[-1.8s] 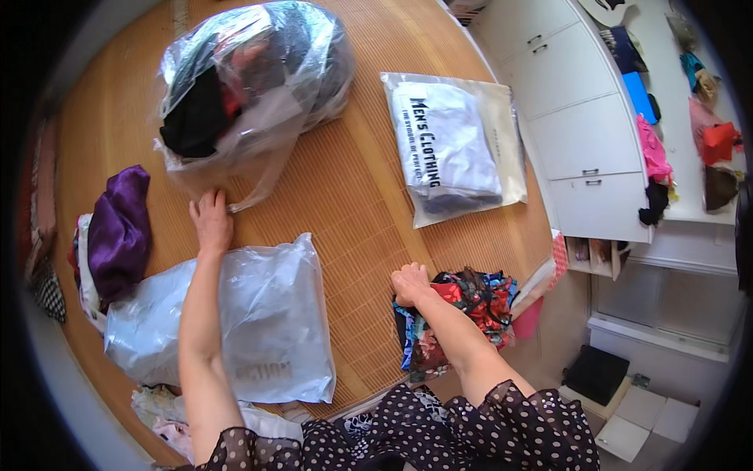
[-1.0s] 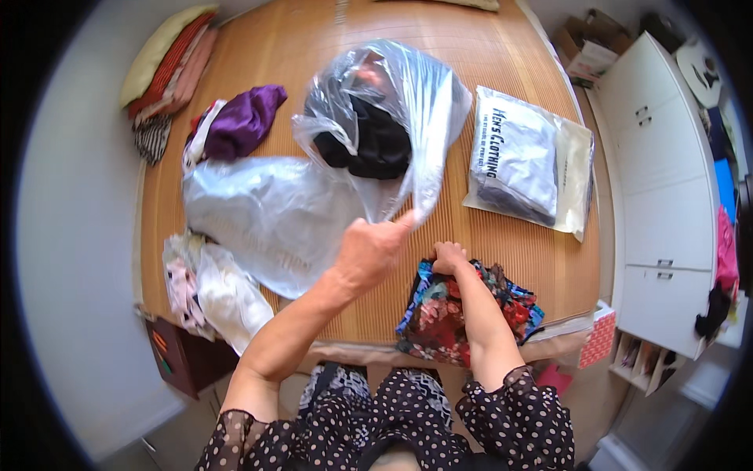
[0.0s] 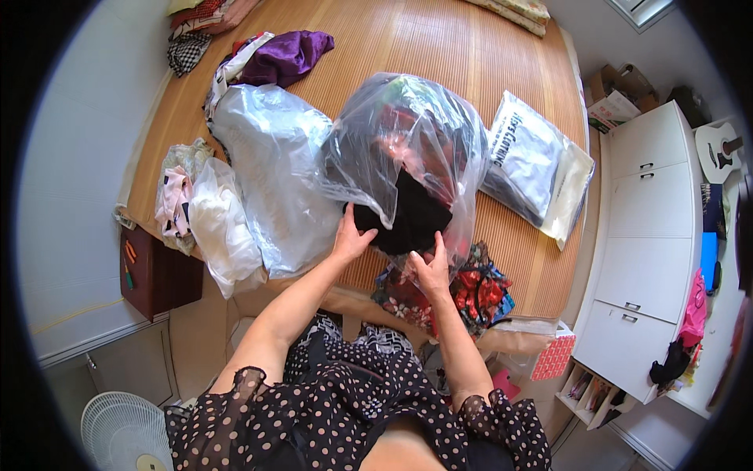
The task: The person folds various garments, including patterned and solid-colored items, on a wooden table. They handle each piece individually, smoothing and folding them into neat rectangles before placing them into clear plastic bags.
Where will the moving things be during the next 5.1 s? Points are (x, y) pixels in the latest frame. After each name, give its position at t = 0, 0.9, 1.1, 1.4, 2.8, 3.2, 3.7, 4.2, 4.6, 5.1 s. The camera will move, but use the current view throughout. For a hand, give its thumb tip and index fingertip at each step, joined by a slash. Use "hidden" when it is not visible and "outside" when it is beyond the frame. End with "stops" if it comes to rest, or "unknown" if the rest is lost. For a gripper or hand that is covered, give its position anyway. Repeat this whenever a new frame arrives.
large clear plastic bag of clothes: (406, 155) (414, 80) (426, 106) stops
black dress with pink floral top: (406, 212) (414, 85) (420, 95) (424, 97) (380, 243) (373, 243) (373, 245) (349, 247) (311, 246) (313, 243)
left hand: (375, 230)/(348, 201) (358, 17)/(367, 21) (389, 60)/(387, 50) (418, 94)/(432, 54) (338, 257)/(333, 249) (317, 271)/(316, 263) (323, 237)/(325, 231) (267, 227)/(270, 218) (208, 230)/(211, 223) (206, 233)/(208, 228)
right hand: (412, 253)/(436, 233) (454, 99)/(460, 82) (442, 181)/(447, 172) (437, 233)/(447, 225) (420, 269)/(428, 267) (400, 265)/(408, 255) (392, 287)/(396, 278) (428, 233)/(443, 228) (438, 246)/(454, 241) (381, 240)/(388, 229)

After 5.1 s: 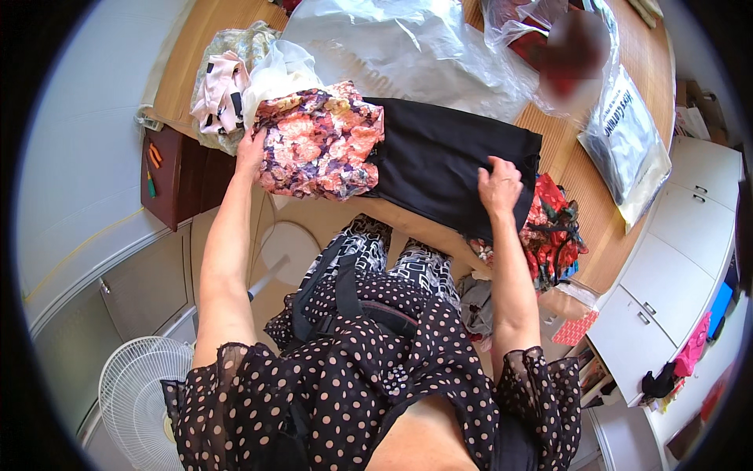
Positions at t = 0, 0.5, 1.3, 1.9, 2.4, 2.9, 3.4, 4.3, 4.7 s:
frosted plastic bag printed COLLECTION: (406, 53) (406, 53) (406, 53) (406, 53) (406, 53) (413, 63) (426, 86) (446, 85) (457, 85)
black dress with pink floral top: (394, 153) (447, 169) (467, 173) (466, 174) (498, 183) (520, 204) (533, 208) (492, 173) (486, 143)
left hand: (264, 128)/(265, 123) (395, 145)/(400, 140) (400, 176)/(382, 166) (416, 182)/(412, 169) (482, 216)/(484, 204) (476, 162)/(475, 148) (442, 175)/(438, 174) (471, 155)/(472, 151) (447, 182)/(456, 161)
right hand: (483, 170)/(493, 160) (485, 169)/(467, 162) (516, 180)/(521, 178) (501, 185)/(511, 174) (483, 191)/(498, 175) (534, 220)/(521, 209) (552, 218)/(536, 202) (452, 180)/(466, 162) (463, 160)/(473, 147)

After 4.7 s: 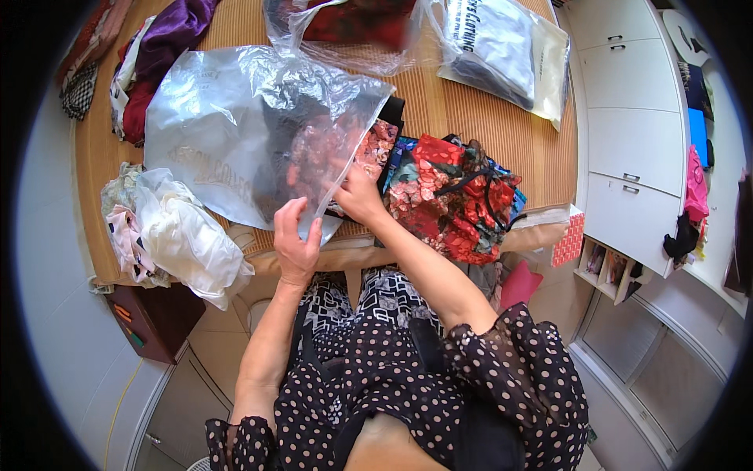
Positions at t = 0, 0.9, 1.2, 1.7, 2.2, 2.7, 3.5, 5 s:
frosted plastic bag printed COLLECTION: (259, 132) (297, 137) (297, 137) (297, 137) (297, 137) (297, 137) (262, 140) (207, 141)
red floral garment with black trim: (453, 198) (455, 202) (453, 206) (523, 220) (510, 137) (510, 144) stops
blue floral and black garment: (398, 159) (398, 159) (398, 159) (398, 159) (438, 198) (448, 197) (477, 200) (282, 132)
left hand: (315, 219)/(305, 199) (401, 224)/(394, 210) (409, 217)/(399, 209) (517, 251)/(527, 203) (373, 221)/(354, 211) (417, 213)/(410, 206) (327, 164)/(323, 149) (323, 197)/(320, 174)
right hand: (326, 183)/(331, 162) (478, 234)/(487, 228) (478, 225)/(504, 214) (547, 217)/(543, 202) (532, 178)/(543, 169) (441, 223)/(451, 200) (477, 209)/(481, 183) (255, 147)/(273, 139)

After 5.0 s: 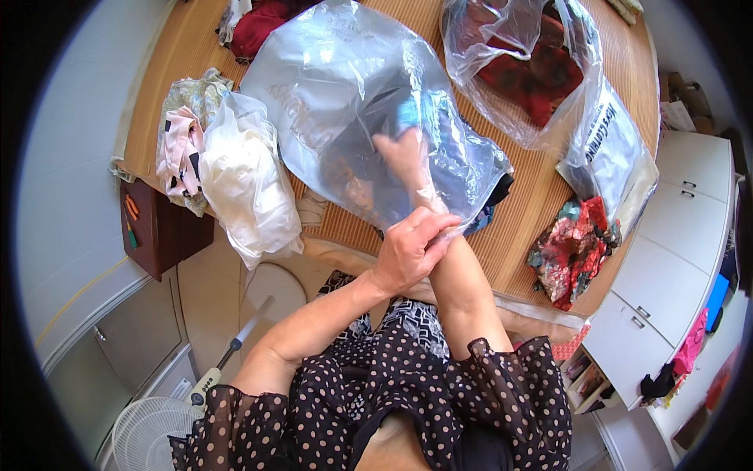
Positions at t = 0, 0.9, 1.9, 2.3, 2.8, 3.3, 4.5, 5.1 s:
large clear plastic bag of clothes: (524, 65) (524, 65) (552, 59) (568, 103) (527, 146) stops
blue floral and black garment: (418, 147) (343, 114) stops
dark red patterned dress: (529, 73) (529, 73) (561, 77) (566, 126) (540, 129) (490, 204) (511, 261) (496, 271)
left hand: (442, 239)/(456, 221) (472, 282)/(484, 272) (407, 259)/(415, 234) (442, 277)/(451, 263) (551, 95)/(564, 74) (464, 289)/(471, 287) (389, 264)/(377, 244) (396, 263)/(392, 255)
right hand: (378, 141)/(395, 142) (493, 229)/(502, 221) (606, 188)/(603, 187) (620, 250)/(621, 244) (474, 273)/(484, 261) (478, 267)/(484, 255) (575, 296)/(576, 281) (553, 309)/(556, 306)

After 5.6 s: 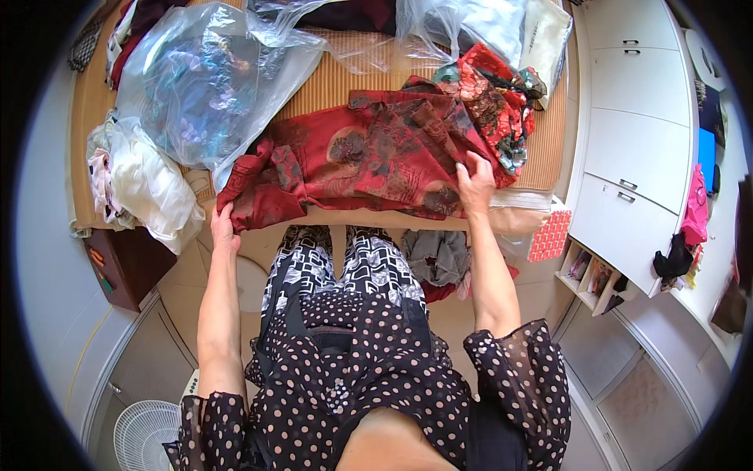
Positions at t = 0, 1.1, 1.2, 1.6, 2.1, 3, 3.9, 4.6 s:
dark red patterned dress: (367, 159) (386, 158) (398, 158) (398, 151) (396, 156) (448, 169) (403, 155) (396, 162)
left hand: (230, 201)/(227, 195) (253, 188)/(251, 174) (269, 171)/(267, 157) (319, 184)/(309, 156) (320, 243)/(320, 240) (314, 249)/(315, 244) (309, 173)/(309, 145) (293, 211)/(297, 198)
right hand: (460, 165)/(470, 153) (527, 148)/(531, 141) (547, 149)/(556, 144) (425, 178)/(448, 160) (483, 181)/(484, 174) (644, 240)/(633, 232) (452, 146)/(452, 135) (479, 181)/(485, 171)

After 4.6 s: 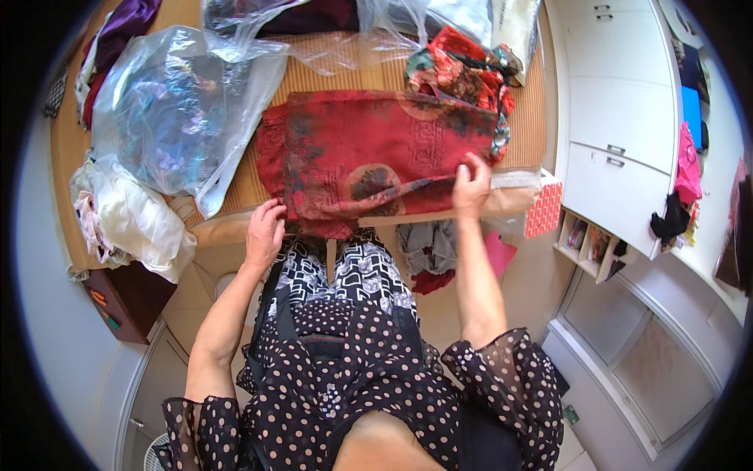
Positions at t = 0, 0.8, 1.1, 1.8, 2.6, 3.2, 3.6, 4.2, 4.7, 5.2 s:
dark red patterned dress: (376, 159) (377, 160) (372, 158) (372, 154) (381, 163) (296, 164) (262, 177) (242, 200) (263, 177) (382, 162)
left hand: (281, 223)/(282, 210) (296, 195)/(298, 176) (295, 177)/(278, 167) (291, 162)/(281, 160) (307, 161)/(314, 152) (113, 192)/(122, 181) (85, 235)/(90, 217) (118, 349)/(97, 302) (78, 278)/(83, 260) (404, 183)/(385, 173)
right hand: (463, 166)/(468, 156) (488, 197)/(491, 192) (463, 171)/(469, 164) (307, 161)/(319, 140) (405, 151)/(411, 143) (515, 165)/(512, 157) (477, 149)/(485, 140) (271, 121)/(265, 108) (389, 159)/(384, 146) (461, 202)/(467, 192)

